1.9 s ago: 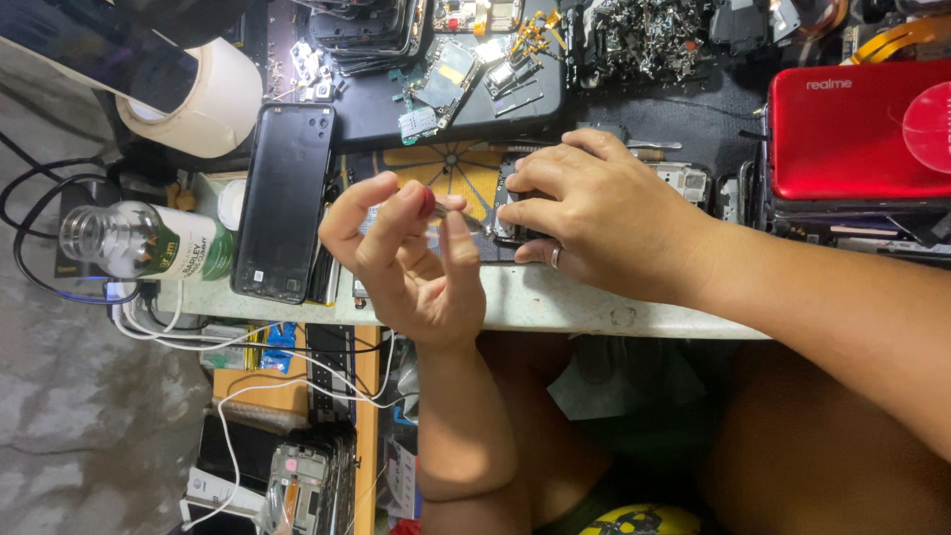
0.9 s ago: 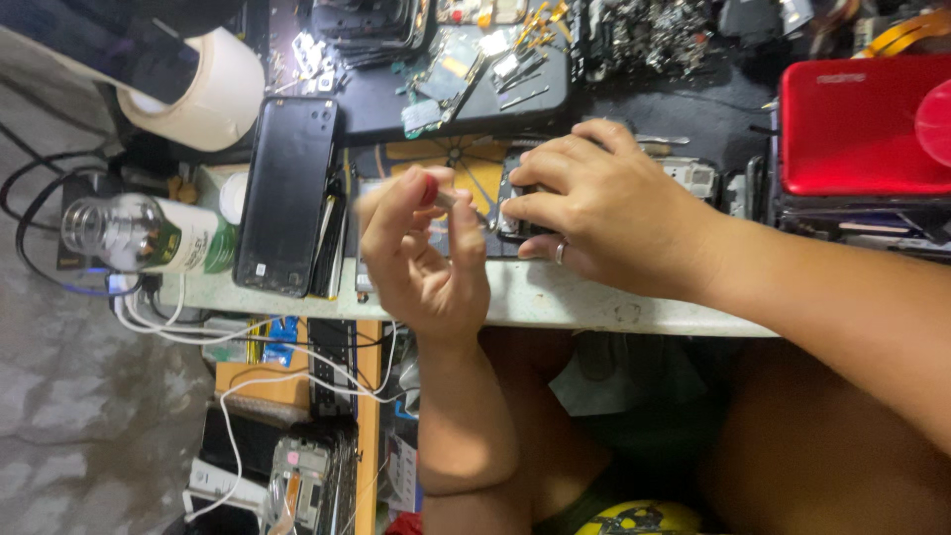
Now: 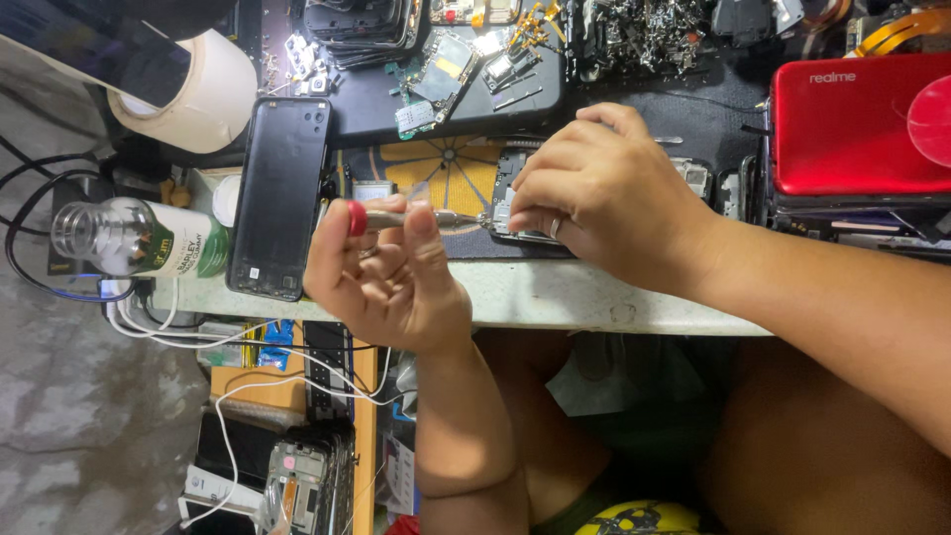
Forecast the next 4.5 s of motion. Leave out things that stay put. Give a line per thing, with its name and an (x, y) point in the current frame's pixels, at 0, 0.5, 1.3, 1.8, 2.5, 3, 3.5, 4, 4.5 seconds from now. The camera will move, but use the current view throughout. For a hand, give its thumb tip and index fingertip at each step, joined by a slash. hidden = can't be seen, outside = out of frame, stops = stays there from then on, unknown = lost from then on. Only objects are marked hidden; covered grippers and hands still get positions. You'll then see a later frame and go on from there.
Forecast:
silver precision screwdriver with red cap: (413, 220) (429, 217) (448, 216) (456, 216) (454, 217) (447, 216) (456, 215) stops
left hand: (423, 217)/(348, 217) (444, 214)/(366, 203) (470, 211)/(408, 196) (478, 215)/(422, 199) (478, 213)/(415, 198) (471, 214)/(407, 198) (478, 215)/(420, 200) stops
right hand: (514, 227)/(524, 209) (506, 229)/(507, 209) (558, 215)/(509, 208) stops

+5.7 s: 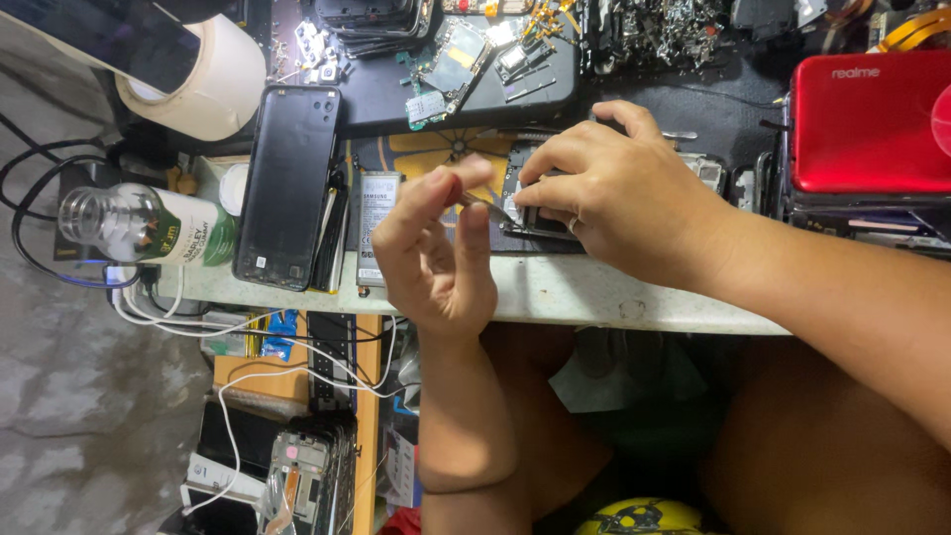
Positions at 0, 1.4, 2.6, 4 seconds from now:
silver precision screwdriver with red cap: (473, 201) (469, 213) (491, 213) (491, 210)
left hand: (489, 207)/(432, 185) (497, 215)/(440, 196) (508, 211)/(463, 193) (506, 211)/(457, 187)

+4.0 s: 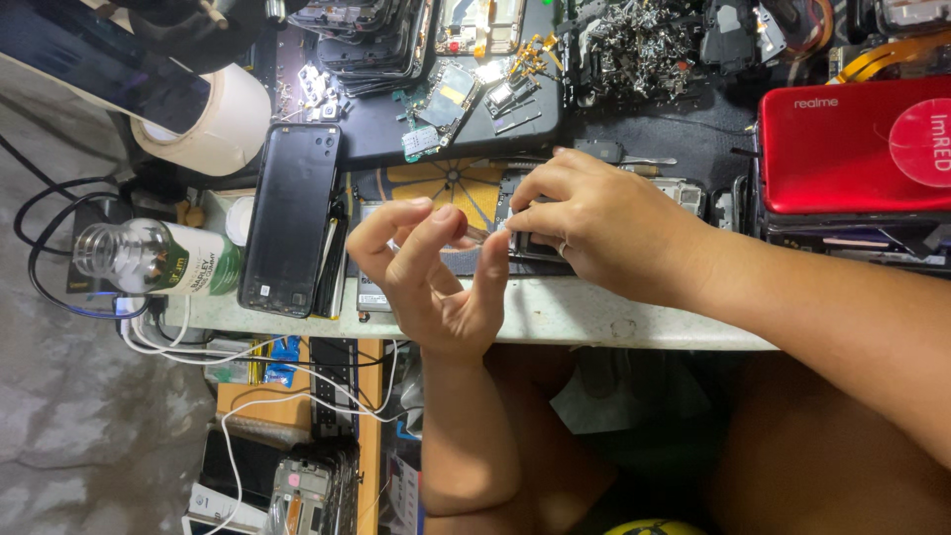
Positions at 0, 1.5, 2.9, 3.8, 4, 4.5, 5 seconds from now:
silver precision screwdriver with red cap: (475, 233) (443, 231) (441, 227) (439, 229) (440, 226) (427, 233) (430, 234)
left hand: (492, 233)/(441, 213) (461, 229)/(386, 219) (463, 228)/(379, 214) (462, 233)/(377, 222) (459, 231)/(375, 219) (445, 231)/(359, 235) (451, 232)/(360, 226)
right hand: (538, 238)/(519, 230) (524, 258)/(515, 233) (512, 268)/(525, 230) (512, 251)/(513, 226) (513, 243)/(514, 220) (514, 240)/(498, 215) (511, 250)/(505, 228)

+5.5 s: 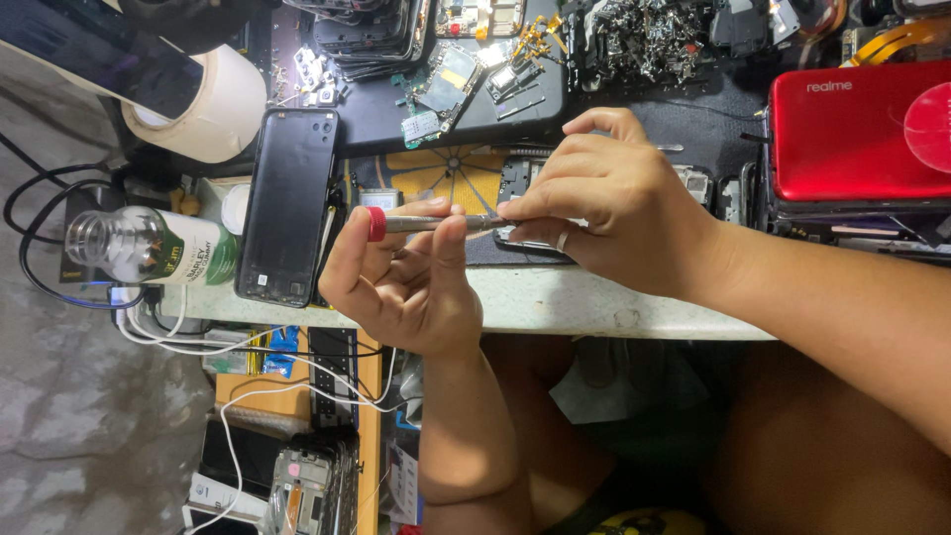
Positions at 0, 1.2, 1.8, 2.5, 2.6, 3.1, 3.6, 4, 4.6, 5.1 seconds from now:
silver precision screwdriver with red cap: (431, 224) (440, 233) (425, 231) (429, 231) (430, 231) (390, 224) (449, 234) (436, 216) (449, 204) (449, 204)
long ribbed metal pry knife: (532, 152) (532, 152) (532, 152) (532, 152) (532, 152) (532, 152) (532, 152) (532, 152) (532, 152) (553, 155)
left hand: (453, 224)/(358, 219) (464, 237)/(364, 233) (444, 232)/(347, 234) (447, 232)/(349, 232) (449, 231)/(351, 233) (403, 221)/(327, 251) (453, 246)/(444, 246) (451, 230)/(440, 234) (534, 226)/(539, 195) (538, 240)/(542, 214)
right hand: (512, 244)/(510, 220) (524, 240)/(522, 221) (515, 236)/(505, 216) (515, 232)/(515, 217) (516, 227)/(516, 215) (541, 204)/(523, 193) (526, 270)/(542, 237) (550, 234)/(546, 225) (594, 153)/(601, 162) (602, 151)/(605, 156)

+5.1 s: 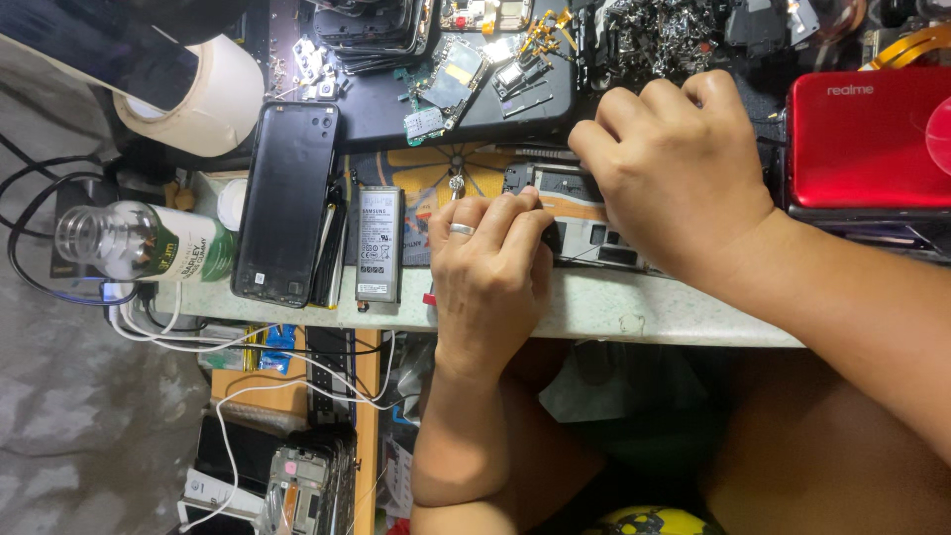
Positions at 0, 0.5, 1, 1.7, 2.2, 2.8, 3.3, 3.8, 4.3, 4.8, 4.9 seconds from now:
long ribbed metal pry knife: (562, 155) (570, 160) (539, 191) (421, 290) (439, 311) (407, 319) (405, 326) (399, 315) (394, 322) (407, 324) (408, 324)
opened smartphone chassis with exposed internals: (609, 220) (607, 231) (603, 230) (603, 230) (603, 230) (603, 230) (603, 230) (589, 228) (577, 222) stops
left hand: (538, 240)/(543, 213) (532, 236)/(539, 233) (497, 201)/(490, 162) (500, 230)/(469, 230) (519, 263)/(494, 259) (489, 276)/(453, 271) (489, 275)/(452, 272) (474, 268)/(452, 260) (480, 276)/(447, 282) (494, 279)/(461, 287) (494, 279)/(462, 284)
right hand: (605, 150)/(608, 155) (588, 159)/(609, 165) (551, 210)/(579, 194) (523, 251)/(494, 204) (537, 234)/(526, 213) (549, 191)/(537, 186) (549, 215)/(545, 212) (547, 292)/(513, 202) (552, 272)/(521, 187) stops

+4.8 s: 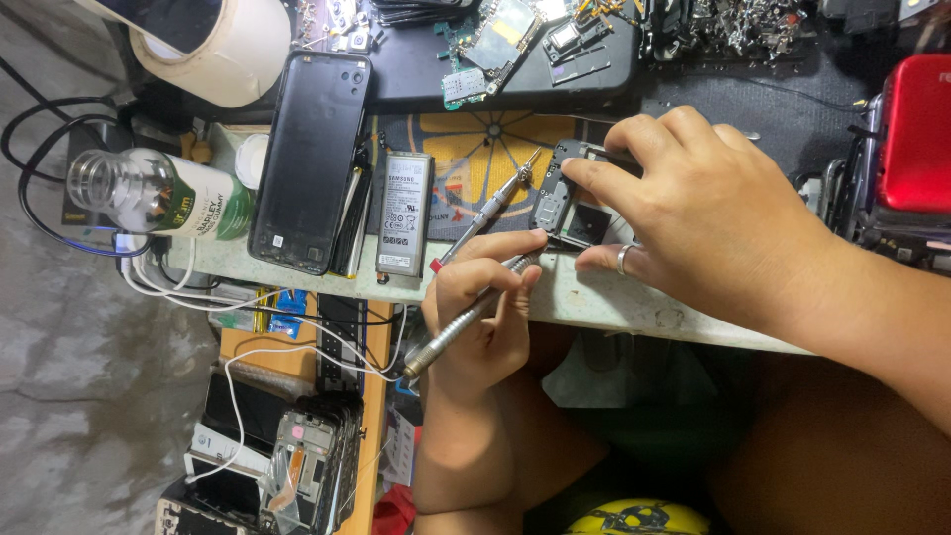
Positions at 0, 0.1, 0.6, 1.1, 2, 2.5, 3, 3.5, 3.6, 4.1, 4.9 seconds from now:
long ribbed metal pry knife: (467, 315) (467, 315) (526, 350) (522, 346) (510, 340) (538, 355) (509, 353) (509, 357) (515, 356) (523, 365) (496, 345)
opened smartphone chassis with exposed internals: (639, 211) (640, 211) (642, 212) (647, 213) (660, 212) (658, 214) (646, 216) (637, 214) stops
left hand: (538, 263)/(505, 270) (538, 264)/(505, 267) (559, 275)/(539, 290) (566, 279)/(541, 290) (559, 271)/(548, 273) (566, 276)/(568, 270) (547, 279)/(551, 270) (549, 279)/(550, 273) (556, 288)/(552, 276) (558, 290)/(554, 281) (541, 275)/(542, 265)
right hand: (596, 263)/(576, 163) (596, 265)/(576, 164) (593, 268)/(579, 166) (592, 271)/(580, 168) (597, 257)/(556, 179) (603, 255)/(560, 181) (596, 269)/(567, 160) stops

